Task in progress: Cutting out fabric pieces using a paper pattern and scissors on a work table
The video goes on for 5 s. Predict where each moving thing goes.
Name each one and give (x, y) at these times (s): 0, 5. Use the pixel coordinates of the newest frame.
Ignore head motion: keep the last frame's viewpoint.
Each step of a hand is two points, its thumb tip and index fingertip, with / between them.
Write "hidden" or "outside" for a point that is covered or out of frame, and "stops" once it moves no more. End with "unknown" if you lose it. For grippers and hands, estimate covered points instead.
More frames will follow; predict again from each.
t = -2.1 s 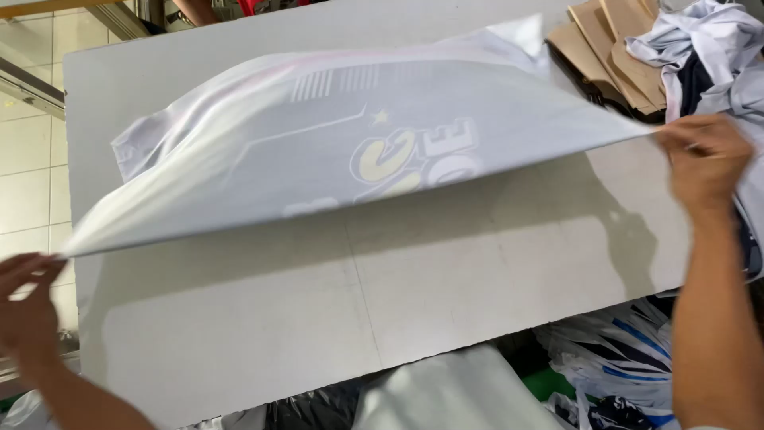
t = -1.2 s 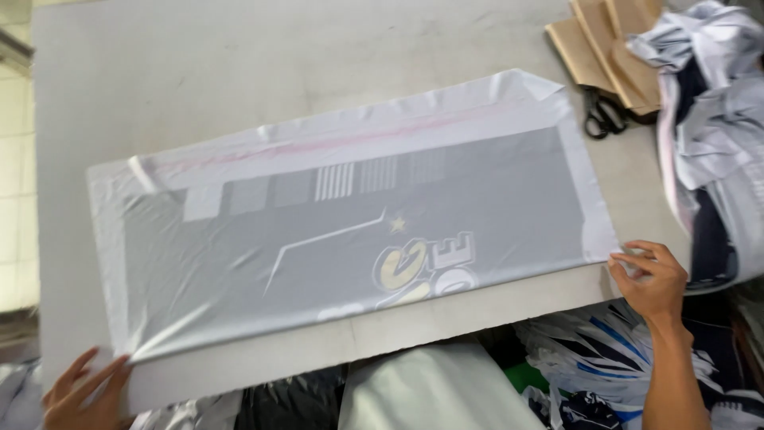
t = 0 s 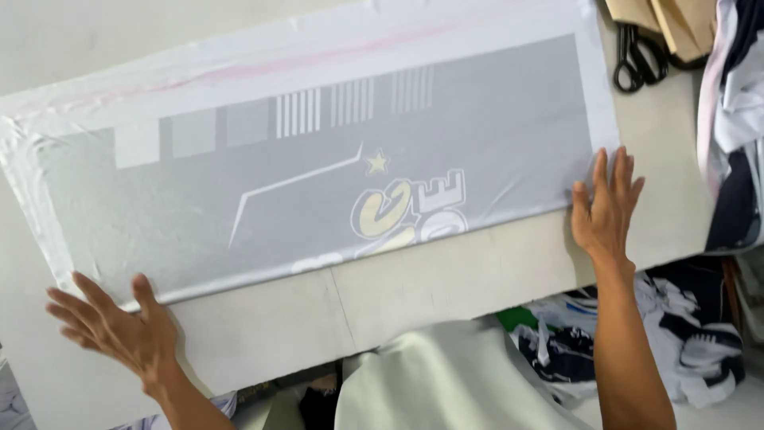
right hand: (579, 184)/(603, 150) outside

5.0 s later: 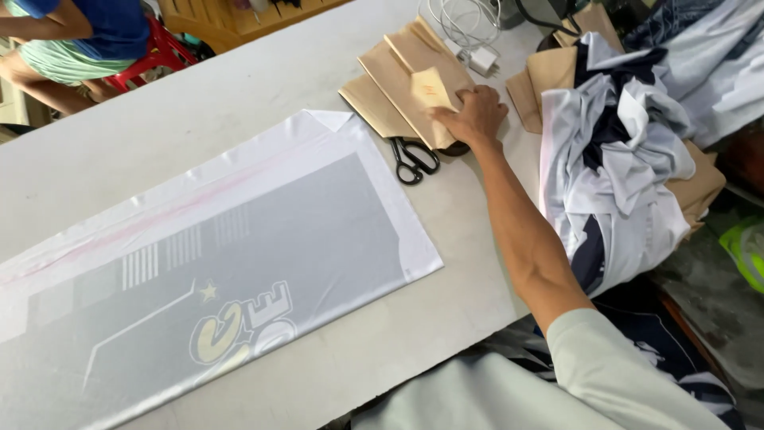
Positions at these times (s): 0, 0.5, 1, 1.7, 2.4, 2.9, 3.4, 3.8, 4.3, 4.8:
large brown paper pattern marked LM: (372, 107) (439, 134) (470, 196) (345, 172) (304, 258) (301, 275) (333, 277) (358, 290) (344, 305) (345, 306)
second large brown paper pattern: (408, 69) (531, 137) (563, 236) (578, 251) (613, 211) (639, 180) (626, 182) (672, 176) (578, 144) (539, 144)
small brown paper pattern piece: (432, 92) (616, 150) (657, 279) (726, 311) hidden hidden (517, 219) stops
right hand: (436, 112)/(459, 99) (586, 170)/(594, 165) (624, 280)/(632, 275) (687, 317)/(715, 301) unknown

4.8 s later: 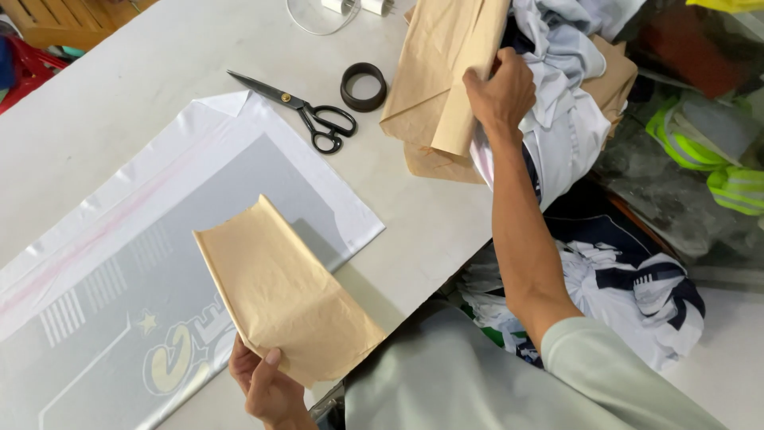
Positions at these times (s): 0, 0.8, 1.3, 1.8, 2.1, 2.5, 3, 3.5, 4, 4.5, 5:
large brown paper pattern marked LM: (284, 293) (281, 296) (277, 289) (265, 265) (264, 282) (294, 260) (169, 305) (180, 344) (162, 376) (28, 409) (43, 351)
second large brown paper pattern: (444, 72) (434, 53) (375, 23) stops
small brown paper pattern piece: (437, 165) (437, 165) (437, 165) (428, 155) (403, 60) (369, 97) stops
left hand: (276, 360)/(265, 363) (270, 356)/(266, 357) (273, 348)/(266, 350) (281, 337)/(262, 316) (305, 337)/(277, 352) (325, 332)/(314, 309) (244, 367)/(191, 330) (128, 388)/(143, 384) (83, 396)/(108, 371) outside/(19, 407) outside
right hand: (471, 73)/(492, 71) (452, 66)/(452, 50) outside (441, 151)/(449, 145) (417, 42)/(458, 5) (317, 264)/(291, 263) (237, 349)/(260, 327) (242, 303)/(254, 279) (194, 375)/(164, 335) (71, 389)/(99, 368) (137, 277)/(187, 263)

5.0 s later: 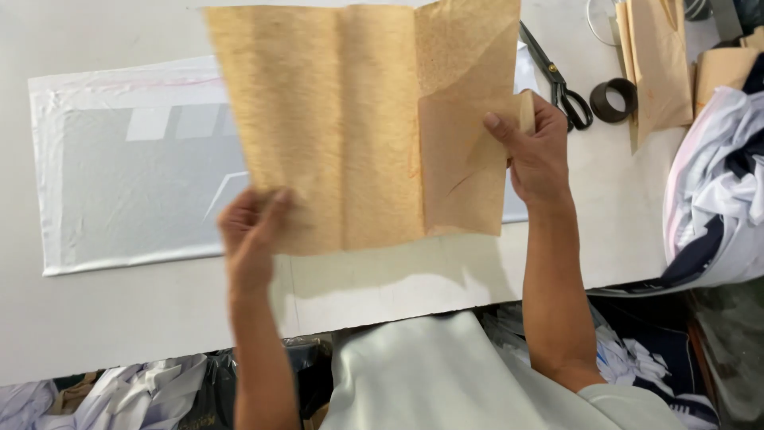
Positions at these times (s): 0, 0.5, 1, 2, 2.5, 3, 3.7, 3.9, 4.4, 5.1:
large brown paper pattern marked LM: (370, 125) (300, 154) (318, 177) (334, 171) stops
left hand: (288, 195)/(285, 196) (161, 176)/(160, 185) (198, 209)/(189, 216) (215, 209)/(203, 213) stops
right hand: (485, 117)/(517, 132) (502, 137)/(520, 147) (506, 138)/(513, 144) (513, 146)/(526, 151) (513, 154)/(528, 160) (511, 157)/(534, 162) (510, 156)/(534, 163) (512, 159)/(534, 161) (517, 159)/(523, 154) (516, 160)/(526, 158)

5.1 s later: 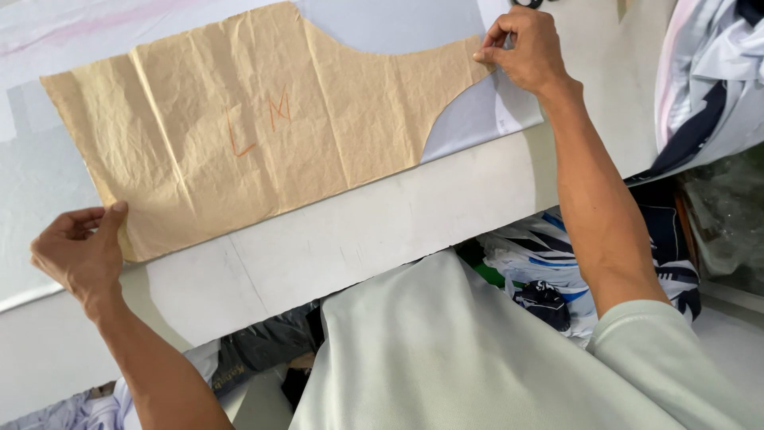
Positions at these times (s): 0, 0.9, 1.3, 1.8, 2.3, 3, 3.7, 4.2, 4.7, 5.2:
large brown paper pattern marked LM: (259, 123) (258, 120) (257, 121) (258, 122) (260, 121) (262, 105) stops
dark ring weight: outside outside outside outside outside outside (476, 35) (392, 96) (383, 101) (383, 101)
left hand: (124, 200)/(107, 210) (124, 198)/(109, 209) (123, 197)/(109, 210) (119, 197)/(105, 208) (123, 199)/(110, 212) (426, 2)/outside unknown
right hand: (473, 58)/(485, 53) (415, 127)/(470, 78) (405, 158)/(468, 75) (409, 162)/(468, 75) (408, 163)/(466, 60) (405, 155)/(458, 57) (394, 168)/(444, 66) (410, 159)/(463, 58) (411, 158)/(464, 57) (472, 77)/(484, 47)

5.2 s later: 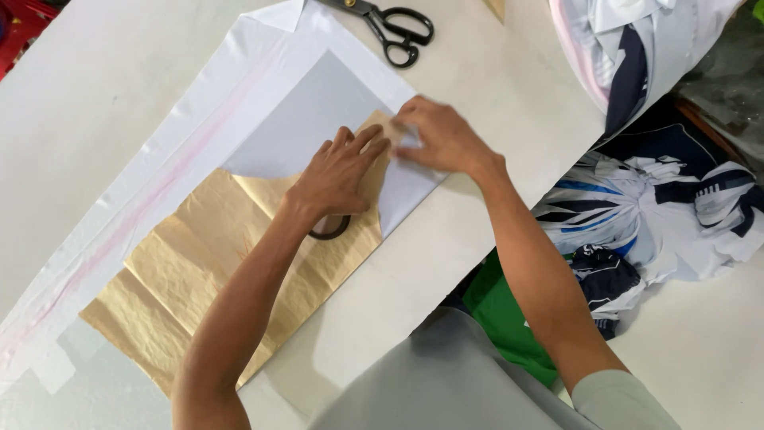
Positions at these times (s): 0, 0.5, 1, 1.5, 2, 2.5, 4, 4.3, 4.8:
black tailor's scissors: (374, 17) (385, 10) (455, 77) (398, 321) (392, 303) (388, 298) (388, 280) (388, 274) (380, 267)
left hand: (354, 202)/(386, 144) (363, 211)/(392, 139) (366, 237)/(390, 139) stops
right hand: (394, 153)/(393, 122) (408, 51)/(395, 24) (438, 114)/(444, 88) (402, 377)/(414, 334) (390, 356)/(407, 315) (384, 354)/(403, 313) (373, 334)/(396, 295) (371, 327)/(394, 289) (359, 315)/(384, 279)

